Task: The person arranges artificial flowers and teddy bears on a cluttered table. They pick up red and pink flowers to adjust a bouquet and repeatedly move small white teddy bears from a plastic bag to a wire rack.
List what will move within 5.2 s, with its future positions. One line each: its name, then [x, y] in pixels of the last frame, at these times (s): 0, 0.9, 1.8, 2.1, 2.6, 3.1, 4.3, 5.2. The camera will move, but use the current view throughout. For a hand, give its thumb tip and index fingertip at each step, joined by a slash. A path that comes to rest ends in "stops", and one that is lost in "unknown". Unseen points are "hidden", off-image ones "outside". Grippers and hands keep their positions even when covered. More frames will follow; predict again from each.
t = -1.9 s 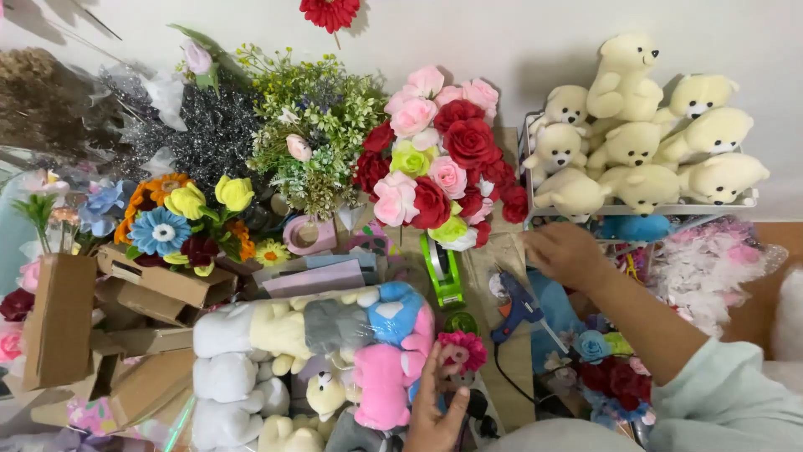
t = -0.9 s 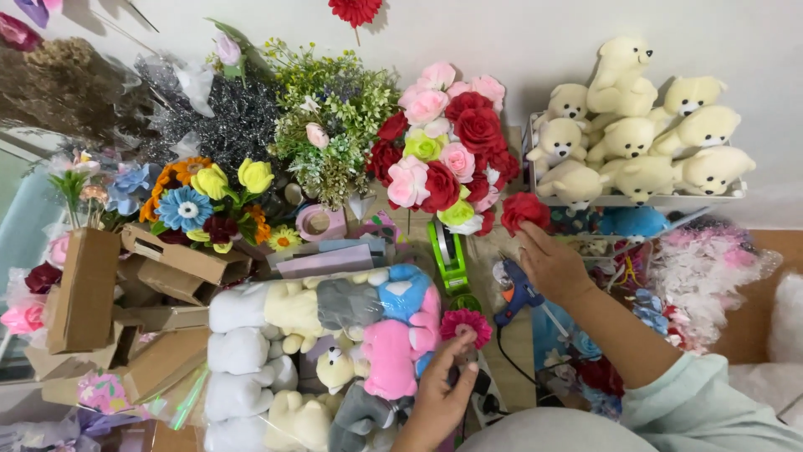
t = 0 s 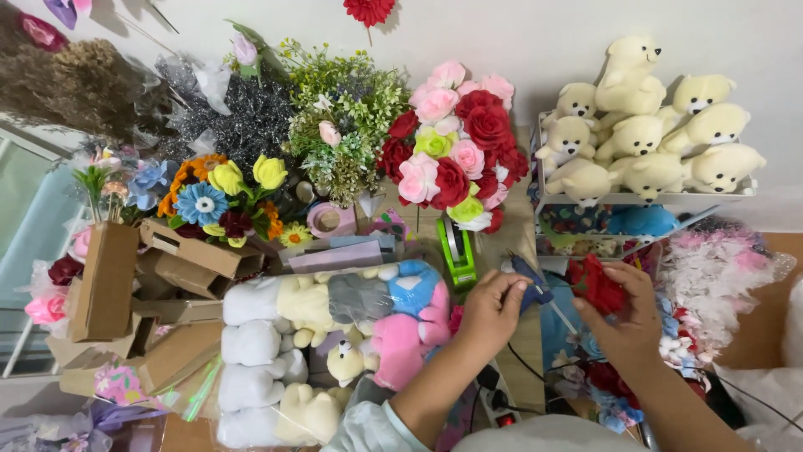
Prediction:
red artificial rose: [596, 285] [592, 175] [465, 159] [478, 160] stops
red artificial rose: [493, 220] [493, 220] [493, 220] [493, 220] [494, 224] [509, 231] [592, 152] [461, 123]
left hand: [522, 284]/[529, 281] [458, 174]/[450, 164] [449, 168]/[441, 167] [459, 170]/[447, 159] [461, 182]/[447, 157] [458, 182]/[447, 157] [484, 178]/[470, 145] [466, 188]/[451, 174]
right hand: [580, 305]/[606, 272] [566, 192]/[592, 176] [473, 179]/[468, 171] [473, 188]/[467, 171] [485, 226]/[505, 211] [516, 233]/[516, 217] [579, 169]/[610, 143] [460, 142]/[452, 125]

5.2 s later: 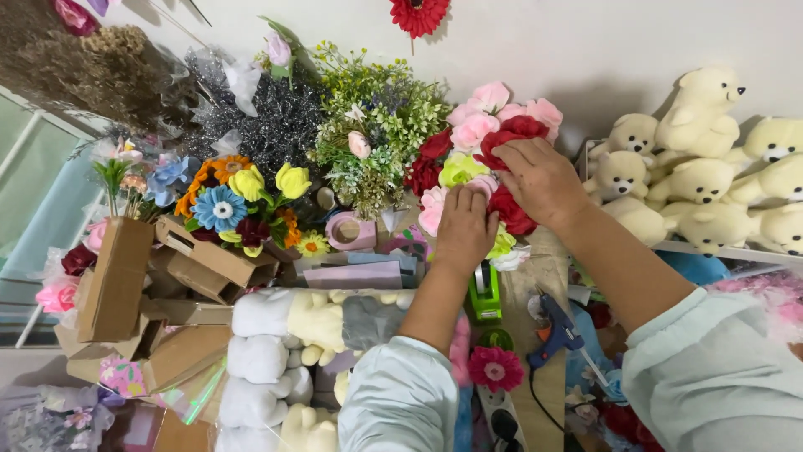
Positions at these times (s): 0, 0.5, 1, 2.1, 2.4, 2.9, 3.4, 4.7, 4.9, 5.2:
red artificial rose: [504, 148] [516, 130] [515, 139] [509, 143] [504, 148] [493, 158] [509, 153] [487, 163] [484, 169] [482, 170]
right hand: [500, 167]/[494, 150] [513, 150]/[509, 136] [505, 162]/[502, 145] [502, 162]/[505, 162] [501, 164]/[502, 167] [493, 173]/[496, 176] [508, 178]/[507, 175] [499, 182]/[488, 153] [494, 176]/[489, 162] [484, 186]/[485, 163]

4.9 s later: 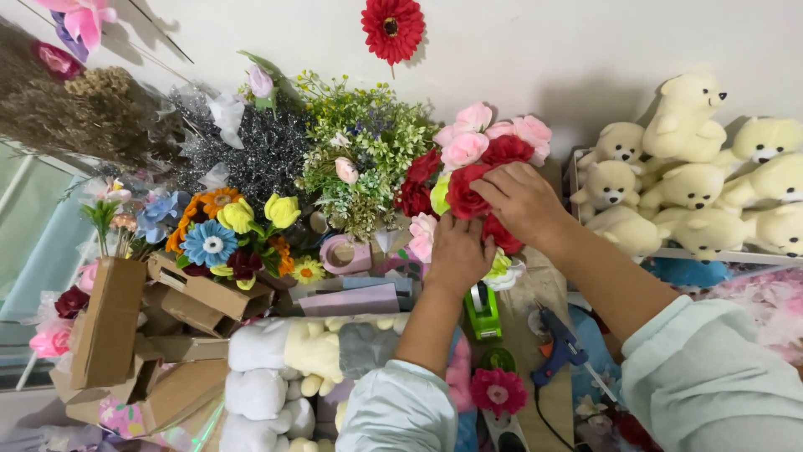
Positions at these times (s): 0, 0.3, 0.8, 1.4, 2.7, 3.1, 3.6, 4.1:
red artificial rose: [472, 191] [469, 192] [479, 177] [474, 191] [419, 193] [432, 192] [427, 185] [427, 185]
left hand: [489, 240]/[479, 218] [491, 243]/[479, 221] [492, 245]/[481, 230] [490, 244]/[481, 225] [506, 239]/[497, 222] [506, 237]/[496, 220] [488, 227]/[481, 200] [485, 223]/[482, 195]
right hand: [482, 196]/[476, 182] [473, 208]/[471, 184] [484, 183]/[482, 179] [475, 201]/[478, 189] [420, 201]/[418, 198] [456, 197]/[439, 186] [523, 284]/[519, 266] [517, 262]/[512, 255]

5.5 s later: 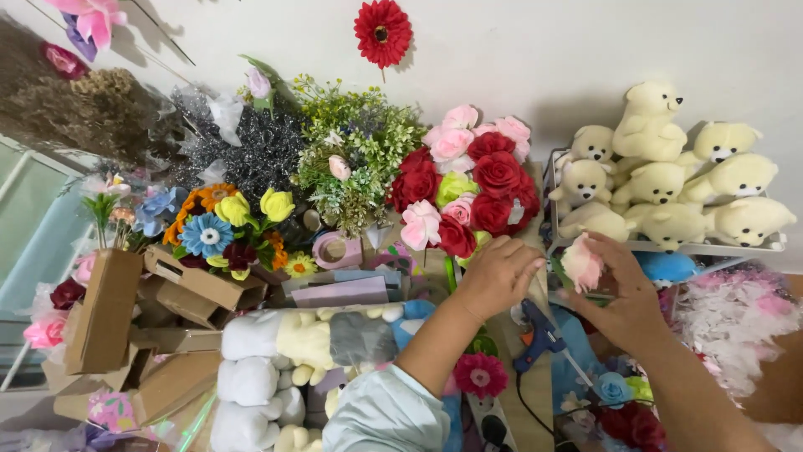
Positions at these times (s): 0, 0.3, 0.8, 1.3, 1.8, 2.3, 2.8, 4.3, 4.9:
pink artificial rose: [582, 264] [563, 206] [467, 154] [454, 153] [458, 171] stops
red artificial rose: hidden hidden hidden hidden hidden hidden hidden [552, 293] [585, 335]
left hand: [540, 262]/[538, 262] [474, 201]/[471, 183] [491, 210]/[474, 191] [496, 212]/[471, 196] [486, 205]/[470, 188] [456, 319]/[447, 288] [414, 392]/[405, 364] [482, 336]/[476, 305] [517, 351]/[543, 323]
right hand: [564, 296]/[584, 245] [566, 223]/[569, 192] [478, 170]/[466, 150] [474, 176]/[474, 151] [498, 171]/[486, 143] [515, 258]/[516, 254] [500, 248]/[502, 247] [549, 304]/[553, 303] [590, 363]/[600, 356]

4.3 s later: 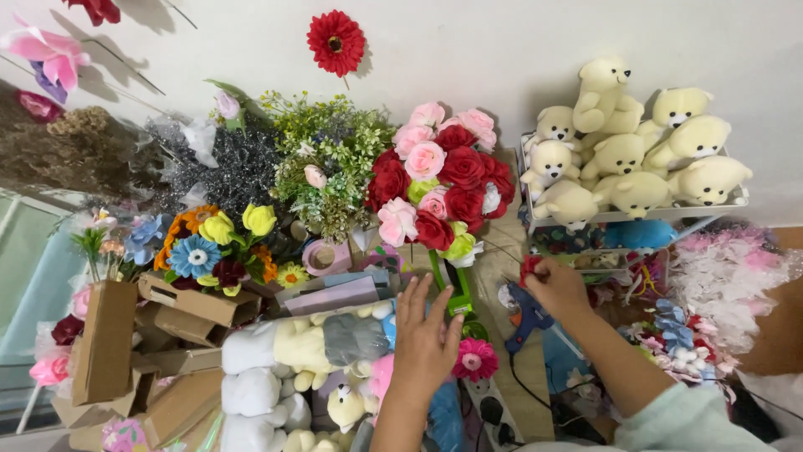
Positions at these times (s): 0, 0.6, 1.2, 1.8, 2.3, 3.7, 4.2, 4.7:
red artificial rose: [532, 270] [557, 303] [573, 227] [477, 188] [455, 194] [465, 179] stops
left hand: [460, 317]/[452, 288] [498, 328]/[520, 298] [451, 235]/[438, 201] [459, 234]/[452, 215] [458, 237]/[451, 221] [358, 394]/[340, 371] outside outside/[329, 445]
right hand: [530, 280]/[534, 279] [565, 330]/[572, 322] [568, 244]/[585, 222] [485, 194]/[473, 182] [465, 199]/[453, 191] [524, 336]/[516, 324] [374, 438]/[358, 439] [355, 431]/[337, 404]

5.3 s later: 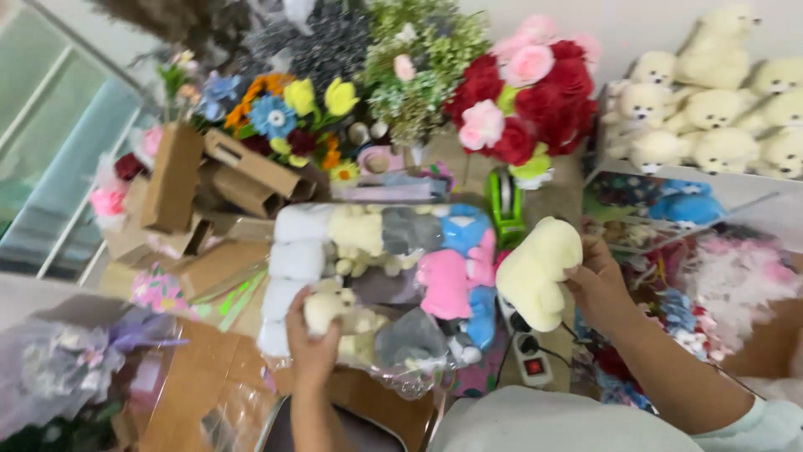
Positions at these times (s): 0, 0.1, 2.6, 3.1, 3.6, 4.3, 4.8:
cream teddy bear: [540, 272] [554, 273] hidden hidden [600, 247] [700, 51] [668, 70]
cream teddy bear: [339, 320] [334, 311] hidden hidden hidden [585, 253] [550, 268]
cream teddy bear: [716, 48] [716, 48] [684, 23] [688, 17] outside stops
left hand: [339, 321]/[307, 289] [326, 319]/[287, 285] unknown
right hand: [566, 269]/[573, 251] [585, 267]/[593, 253] [689, 43]/[704, 30] [681, 50]/[704, 27] [702, 54]/[744, 14] [700, 66]/[741, 12] [681, 76]/[685, 69]

